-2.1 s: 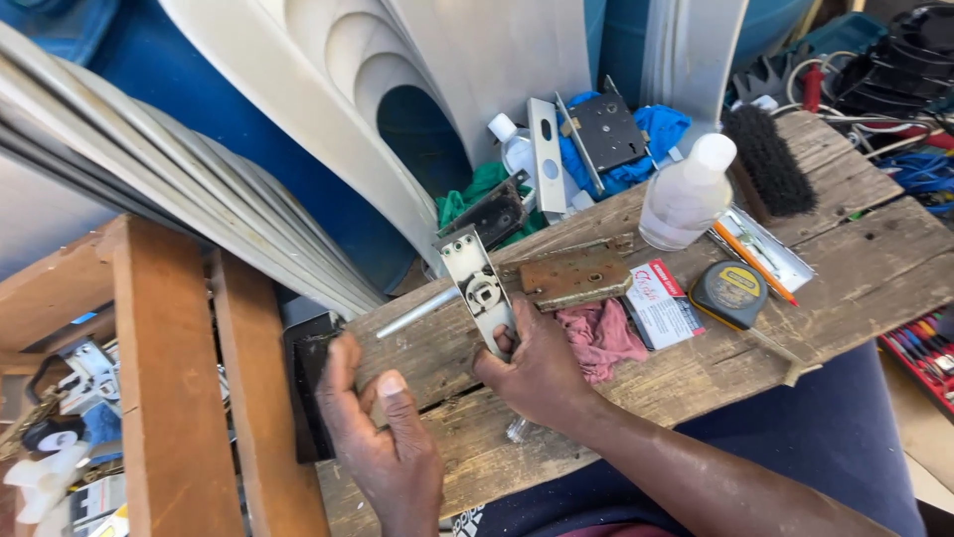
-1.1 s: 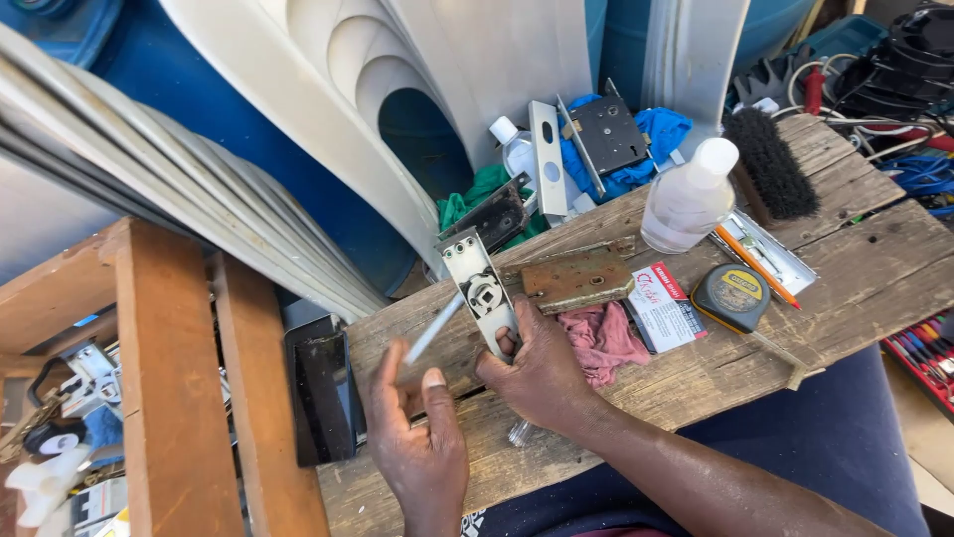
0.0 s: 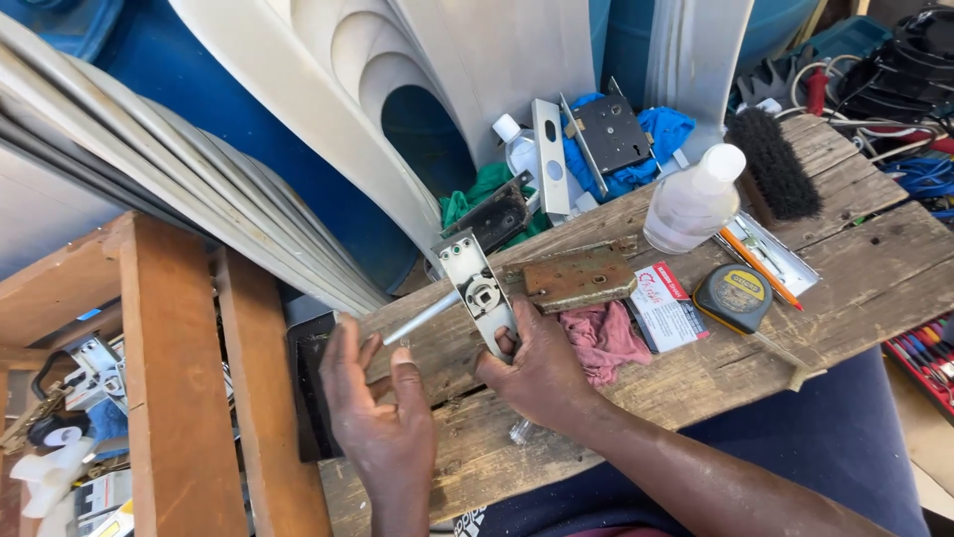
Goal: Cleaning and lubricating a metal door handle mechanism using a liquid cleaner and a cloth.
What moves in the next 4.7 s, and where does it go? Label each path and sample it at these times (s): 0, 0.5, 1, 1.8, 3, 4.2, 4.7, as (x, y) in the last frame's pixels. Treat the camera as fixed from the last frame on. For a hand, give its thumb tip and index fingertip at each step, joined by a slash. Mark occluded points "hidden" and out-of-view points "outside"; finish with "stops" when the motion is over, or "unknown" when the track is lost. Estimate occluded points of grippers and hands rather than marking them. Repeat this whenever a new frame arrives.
silver lever door handle with backplate: (480, 295) (483, 294) (492, 288) (488, 289) (491, 288) (435, 351) (477, 367)
clear plastic bottle with white cap: (692, 203) (692, 203) (692, 203) (692, 203) (692, 203) (692, 203) (715, 136)
left hand: (407, 358)/(358, 320) (421, 386)/(408, 392) (427, 430)/(423, 398) (417, 383)/(345, 350) (423, 374)/(352, 342) (464, 362)/(482, 343) (516, 391)/(522, 367)
right hand: (473, 358)/(502, 342) (478, 355)/(502, 341) (488, 349)/(508, 337) (476, 350)/(500, 336) (482, 347)/(498, 331) (627, 316)/(650, 271) (681, 191)/(684, 146)

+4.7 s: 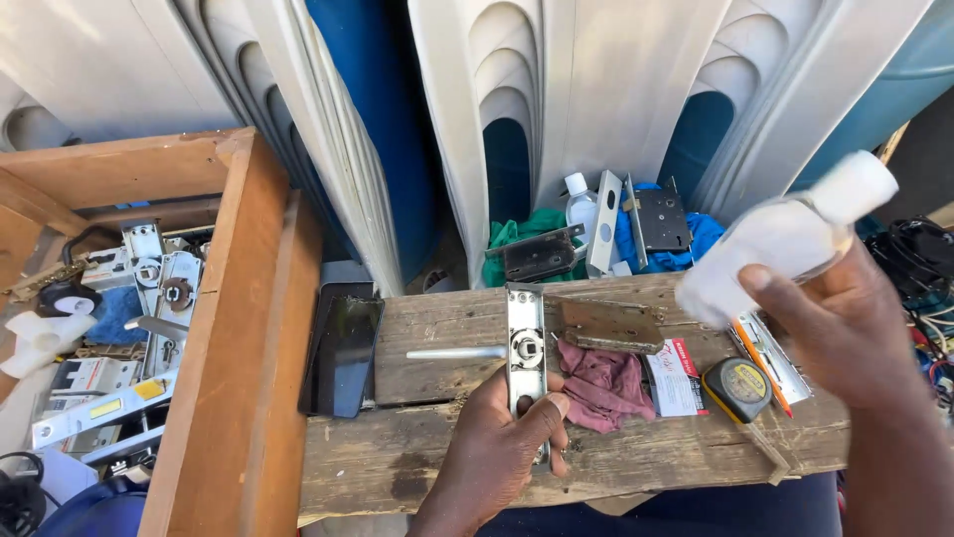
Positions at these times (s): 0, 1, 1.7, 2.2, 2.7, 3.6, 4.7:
silver lever door handle with backplate: (526, 367) (547, 373) (549, 376) (553, 376) (547, 372) (543, 373) (502, 347)
clear plastic bottle with white cap: (775, 246) (687, 342) (692, 339) (697, 342) (732, 318) (730, 286) (732, 286)
left hand: (561, 397)/(563, 381) (584, 406)/(585, 385) (586, 407)/(589, 392) (591, 406)/(593, 397) (587, 410)/(589, 391) (584, 409)/(583, 389) (512, 374)/(510, 361)
right hand: (750, 275)/(757, 242) (636, 321)/(609, 299) (640, 315)/(627, 290) (648, 318)/(633, 290) (766, 310)/(710, 279) (725, 302)/(763, 257) (519, 379)/(510, 395)

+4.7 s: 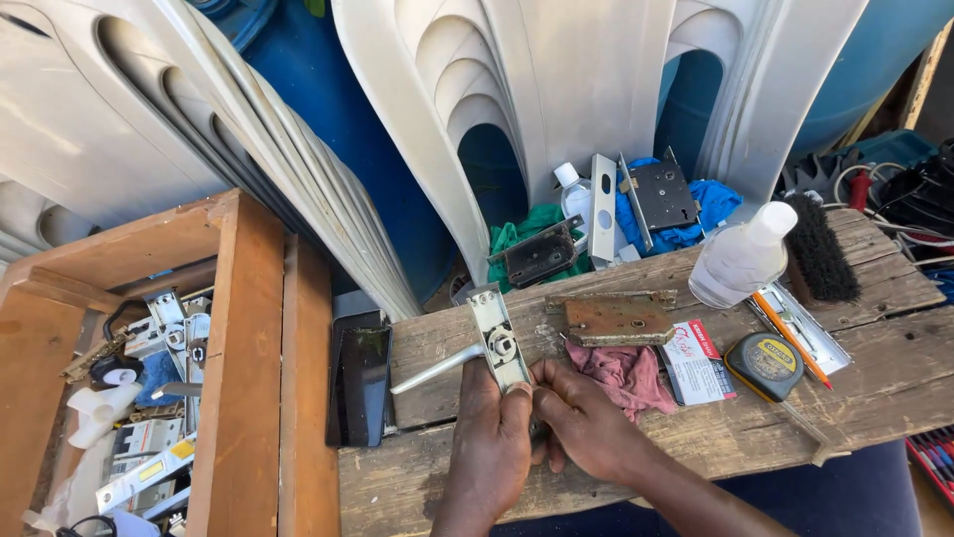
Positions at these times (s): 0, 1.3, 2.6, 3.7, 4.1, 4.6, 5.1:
silver lever door handle with backplate: (505, 358) (552, 318) stops
left hand: (516, 385)/(515, 370) (436, 392)/(423, 371) (464, 391)/(440, 342) (481, 403)/(492, 391) (448, 349)/(463, 339) (463, 384)/(481, 389) (476, 396)/(495, 394)
right hand: (527, 388)/(521, 404) (547, 352)/(535, 370) (548, 347)/(543, 374) stops

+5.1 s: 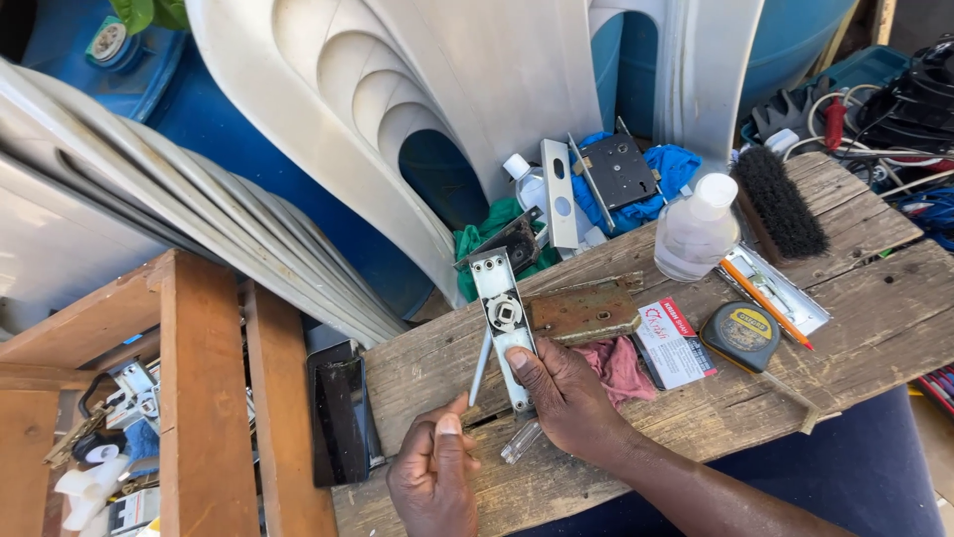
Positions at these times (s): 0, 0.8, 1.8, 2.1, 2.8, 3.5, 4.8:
left hand: (445, 421)/(465, 414) (452, 418)/(472, 411) (413, 373)/(438, 375) (418, 378)/(446, 397) (416, 383)/(440, 394) (441, 397)/(463, 412) (415, 383)/(414, 354)

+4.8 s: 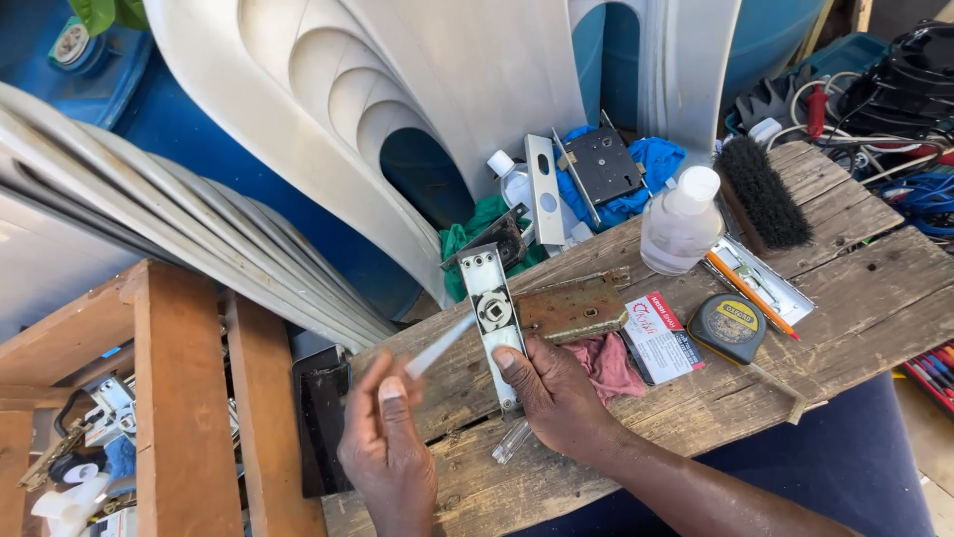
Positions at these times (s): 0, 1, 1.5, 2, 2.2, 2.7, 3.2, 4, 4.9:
silver lever door handle with backplate: (496, 322) (485, 325) (487, 323) (490, 317) (487, 321) (484, 329) (494, 315) (523, 329) (605, 309)
left hand: (402, 386)/(401, 356) (388, 397)/(359, 351) (403, 410)/(397, 368) (410, 416)/(421, 386) (393, 394)/(397, 359) (394, 407)/(416, 389) (445, 410)/(466, 398) (427, 174)/(442, 173) (553, 193)/(518, 201)
right hand: (498, 355)/(505, 383) (492, 360)/(500, 386) (497, 356)/(500, 379) (497, 354)/(503, 379) (494, 355)/(499, 378) (494, 358)/(493, 376) (500, 353)/(489, 364) (536, 362)/(532, 389) (596, 334)/(587, 332)

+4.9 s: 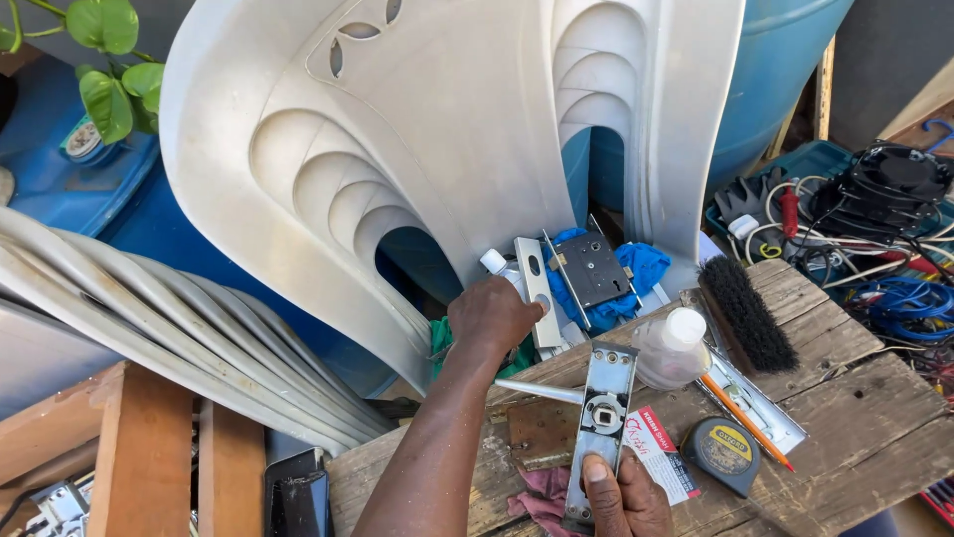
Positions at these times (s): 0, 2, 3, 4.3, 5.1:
silver lever door handle with backplate: (601, 430) (585, 418) (547, 457) (448, 533) outside
pink cloth: (546, 498) (546, 498) (546, 498) (578, 519) (458, 497)
silver cover plate with two holes: (538, 292) outside stops
left hand: (547, 303)/(513, 306) outside outside/(419, 483) (414, 534)/(477, 498) (452, 527)/outside
right hand: (592, 460)/(583, 453) (592, 466)/(587, 474) (557, 490)/(531, 483) outside/(585, 506) outside

